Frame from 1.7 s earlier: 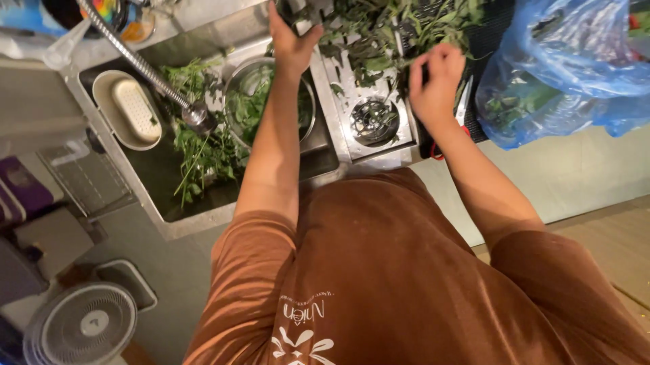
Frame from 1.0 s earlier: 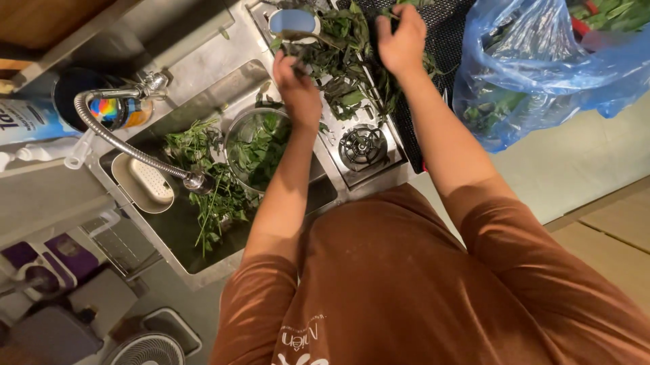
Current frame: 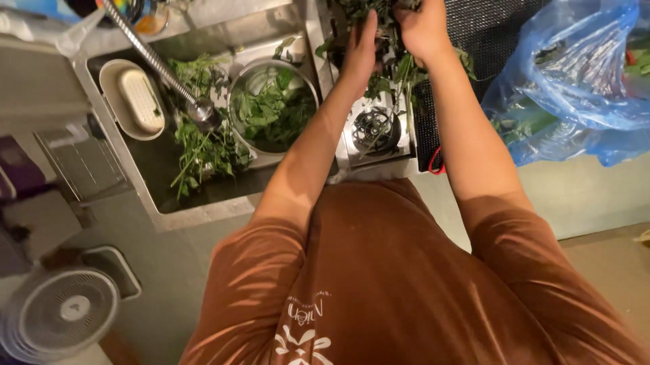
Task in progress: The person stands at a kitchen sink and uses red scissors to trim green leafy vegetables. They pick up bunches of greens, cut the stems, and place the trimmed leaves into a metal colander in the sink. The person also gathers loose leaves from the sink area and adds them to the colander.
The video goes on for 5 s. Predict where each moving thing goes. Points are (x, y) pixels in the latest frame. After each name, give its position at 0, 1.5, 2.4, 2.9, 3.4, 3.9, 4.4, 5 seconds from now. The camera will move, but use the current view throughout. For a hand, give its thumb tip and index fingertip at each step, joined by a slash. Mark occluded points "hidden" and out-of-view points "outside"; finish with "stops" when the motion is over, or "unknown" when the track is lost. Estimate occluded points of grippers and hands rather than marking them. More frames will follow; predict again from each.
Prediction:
large bunch of leafy stem trimmings: (388, 25) (129, 132) (130, 140) (173, 108) (223, 119) stops
handful of loose wilted leaves: hidden (341, 93) (341, 93) (341, 93) (341, 93) (341, 93) (374, 78) (384, 73)
left hand: (373, 16)/(362, 15) (161, 123)/(154, 122) (174, 109)/(181, 101) (233, 106)/(228, 108) (185, 109)/(180, 110) (326, 135)/(295, 94) (378, 106)/(385, 45) (376, 73)/(391, 62)
right hand: (399, 7)/outside (344, 172)/(347, 165) (324, 176)/(328, 169) (344, 181)/(345, 175) (383, 131)/(389, 121) unknown

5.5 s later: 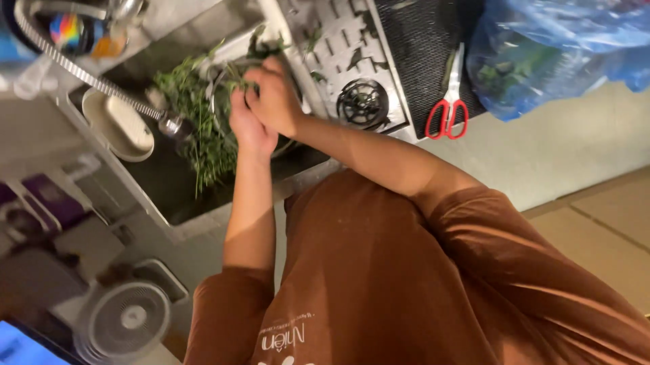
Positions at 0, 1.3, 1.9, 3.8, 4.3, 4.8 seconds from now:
blue plastic bag of greens: (557, 53) (513, 77) (523, 88) (588, 130) stops
long dark green leaf: hidden hidden hidden hidden (552, 122) (488, 133)
left hand: (236, 88)/(252, 77) (182, 153)/(153, 149) (204, 129)/(166, 111) (468, 72)/(486, 47) (513, 135)/(524, 100) (456, 142)/(460, 136)
right hand: (250, 91)/(250, 83) (547, 63)/(553, 68) (492, 128)/(508, 100) unknown

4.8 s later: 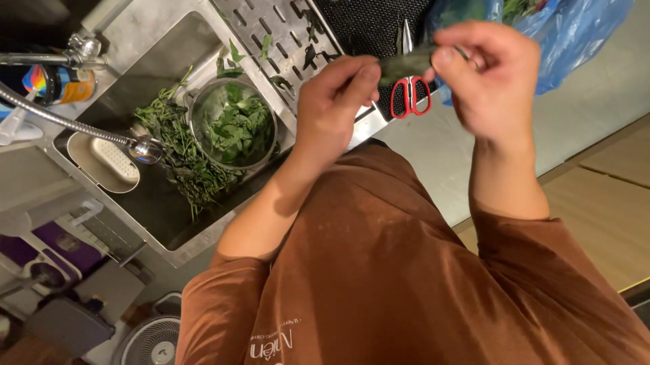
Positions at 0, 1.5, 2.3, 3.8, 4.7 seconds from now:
long dark green leaf: (406, 65) (358, 84) (346, 85) (329, 138) hidden
left hand: (374, 81)/(379, 75) (322, 87)/(335, 86) (314, 90)/(327, 79) (320, 134)/(328, 126) (208, 159)/(181, 170)
right hand: (443, 58)/(450, 57) (393, 74)/(395, 58) (381, 84)/(378, 80) (330, 145)/(323, 134) (427, 47)/(425, 44)

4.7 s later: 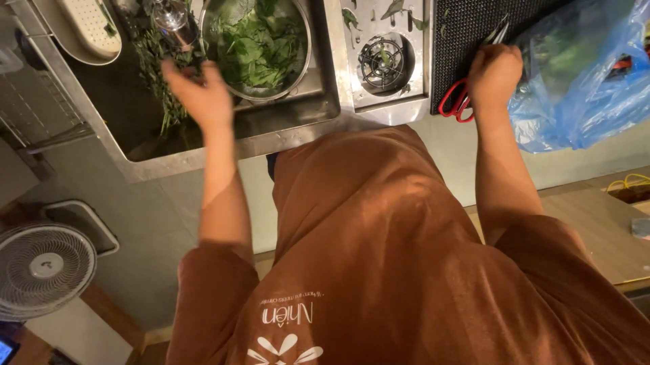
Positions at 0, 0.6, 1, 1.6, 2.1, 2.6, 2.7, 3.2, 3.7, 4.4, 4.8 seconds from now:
metal mesh colander of green leaves: (256, 45) (256, 45) (256, 45) (256, 45) (238, 22) (242, 40) (258, 36) (396, 20) (408, 36) (411, 35) (408, 29)
broad bright green leaf: hidden hidden hidden hidden hidden hidden hidden hidden (404, 33) (408, 28) (414, 50)
left hand: (209, 63)/(170, 61) (389, 60)/(386, 52) (350, 60)/(353, 54) (153, 104)/(150, 98) (228, 66)/(226, 72) (226, 106)/(232, 110) (241, 107)/(247, 110) (331, 84)/(337, 76) (349, 88)/(357, 83) (351, 82)/(357, 73) (351, 82)/(354, 76)
right hand: (484, 56)/(483, 52) (409, 91)/(404, 84) (370, 76)/(363, 72) (199, 105)/(181, 104) (287, 75)/(281, 69) (291, 33)/(295, 16) (307, 25)/(310, 12) (392, 31)/outside (462, 31)/(462, 5) (450, 39)/(458, 32) (466, 42)/(480, 25)

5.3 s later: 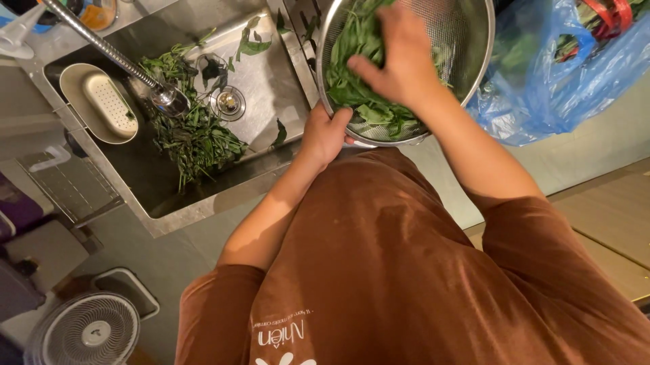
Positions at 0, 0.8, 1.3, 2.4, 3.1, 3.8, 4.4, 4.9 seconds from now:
metal mesh colander of green leaves: (404, 57) (398, 51) (423, 36) outside stops
small leaf scraps: hidden hidden hidden (348, 30) (348, 30) (348, 30) (350, 21) (328, 15)
left hand: (347, 108)/(350, 101) (346, 101)/(348, 93) (360, 86)/(364, 87) (363, 70)/(370, 70) (284, 99)/(281, 92) (339, 56)/(344, 45) (352, 47)/(354, 35) (325, 37)/(324, 30)
right hand: (356, 64)/(376, 10) (407, 82)/(407, 72) (457, 39)/(455, 28) (405, 93)/(393, 78) (418, 51)/(424, 41) (407, 48)/(408, 49) (386, 49)/(388, 48) (361, 19)/(364, 8)

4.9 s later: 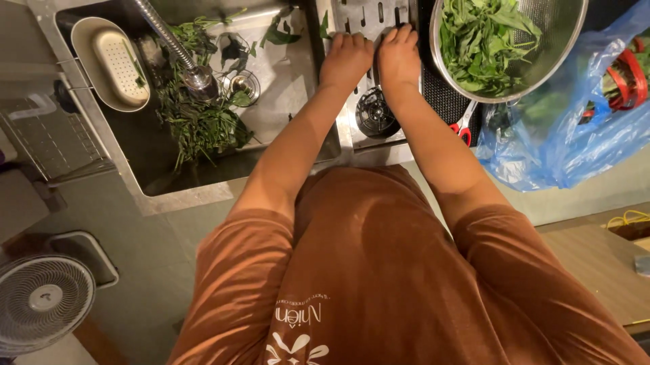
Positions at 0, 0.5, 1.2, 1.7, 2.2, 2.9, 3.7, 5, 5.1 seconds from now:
small leaf scraps: (374, 36) (265, 79) hidden hidden hidden hidden hidden hidden hidden
left hand: (357, 52)/(358, 44) (228, 98)/(223, 90) (340, 39)/(319, 15) (260, 65)/(254, 60) (264, 137)/(261, 131) (267, 147)/(265, 141) (293, 126)/(291, 119) (270, 136)/(268, 132) (267, 136)/(267, 132)
right hand: (395, 42)/(401, 33) (283, 81)/(282, 74) (408, 75)/(410, 61) (399, 68)/(403, 68) (406, 63)/(412, 55) (299, 108)/(294, 97) outside outside outside

